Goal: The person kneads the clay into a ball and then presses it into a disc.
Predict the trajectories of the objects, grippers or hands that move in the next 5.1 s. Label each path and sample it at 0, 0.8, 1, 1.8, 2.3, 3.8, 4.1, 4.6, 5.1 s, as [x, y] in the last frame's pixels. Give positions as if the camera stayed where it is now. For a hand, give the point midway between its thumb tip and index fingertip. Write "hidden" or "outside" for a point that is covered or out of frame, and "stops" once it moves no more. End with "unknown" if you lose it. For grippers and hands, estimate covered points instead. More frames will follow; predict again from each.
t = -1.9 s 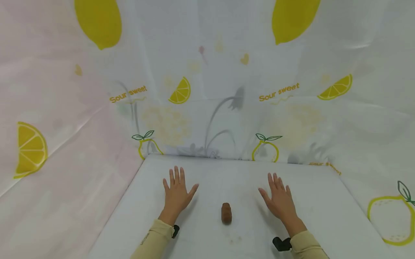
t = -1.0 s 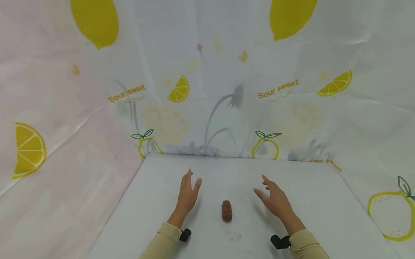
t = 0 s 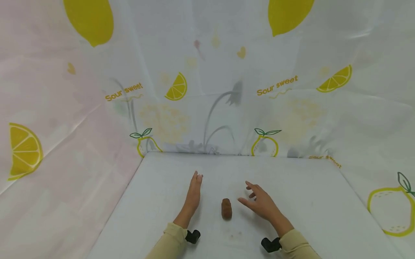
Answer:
brown clay lump: [226, 209] [226, 209] [226, 208] [226, 203] [228, 197] [225, 188] stops
left hand: [194, 174] [195, 175] [194, 175] [196, 174] [203, 172] [213, 169] [214, 169] [213, 165] [212, 164]
right hand: [238, 191] [221, 204] [219, 207] [221, 202] [224, 194] [224, 184] [227, 178] [223, 182] [225, 186]

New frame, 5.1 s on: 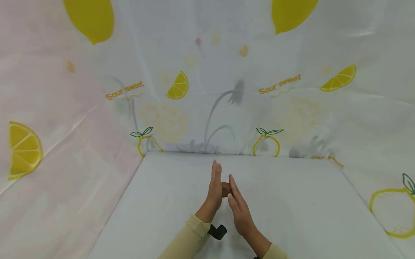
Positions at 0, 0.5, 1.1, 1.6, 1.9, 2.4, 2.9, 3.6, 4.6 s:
brown clay lump: [226, 189] [232, 188] [228, 190] [230, 189] [239, 188] [230, 192] [230, 192] [234, 190] [238, 190]
left hand: [213, 164] [224, 174] [215, 166] [220, 169] [229, 173] [218, 167] [218, 169] [221, 168] [228, 172]
right hand: [226, 186] [237, 169] [230, 177] [233, 170] [244, 163] [231, 177] [230, 177] [238, 171] [242, 163]

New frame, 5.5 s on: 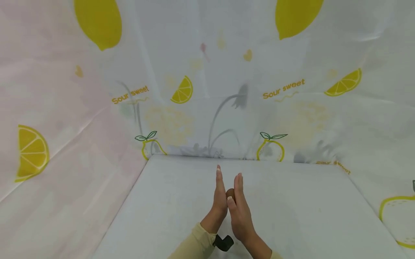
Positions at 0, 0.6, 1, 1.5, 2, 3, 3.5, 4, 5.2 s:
brown clay lump: [230, 196] [242, 196] [238, 196] [233, 198] [237, 200] [233, 200] [232, 200] [239, 197] [234, 199]
left hand: [215, 168] [232, 177] [224, 170] [220, 169] [229, 175] [220, 170] [221, 173] [229, 176] [224, 174]
right hand: [231, 185] [249, 169] [244, 176] [233, 187] [241, 178] [234, 184] [233, 180] [244, 169] [236, 177]

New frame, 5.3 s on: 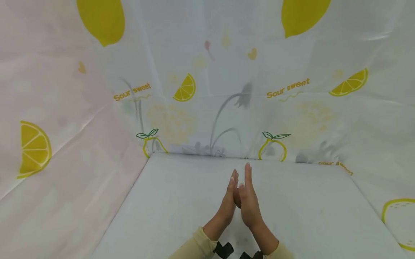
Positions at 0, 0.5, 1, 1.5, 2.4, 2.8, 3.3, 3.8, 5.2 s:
left hand: [231, 174] [231, 174] [226, 170] [234, 175] [220, 168] [231, 178] [223, 170] [225, 173] [231, 176]
right hand: [242, 174] [249, 173] [236, 188] [244, 176] [236, 184] [244, 173] [239, 179] [235, 179] [243, 169]

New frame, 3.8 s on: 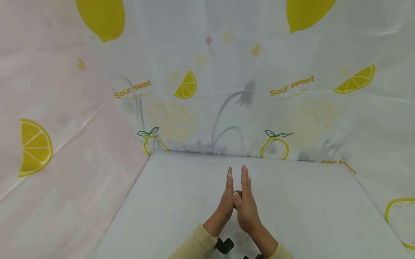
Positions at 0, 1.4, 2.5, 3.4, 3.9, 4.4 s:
right hand: [237, 179] [245, 168] [241, 173] [232, 185] [248, 168] [236, 182]

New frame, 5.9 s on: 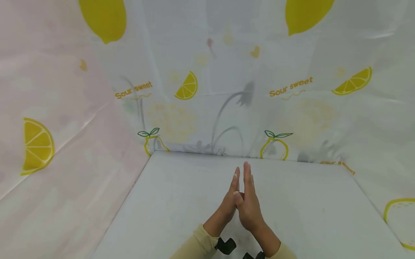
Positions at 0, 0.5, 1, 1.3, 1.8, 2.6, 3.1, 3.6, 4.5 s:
right hand: [238, 177] [248, 169] [237, 183] [242, 178] [252, 169] [244, 174] [247, 172] [235, 184] [244, 173]

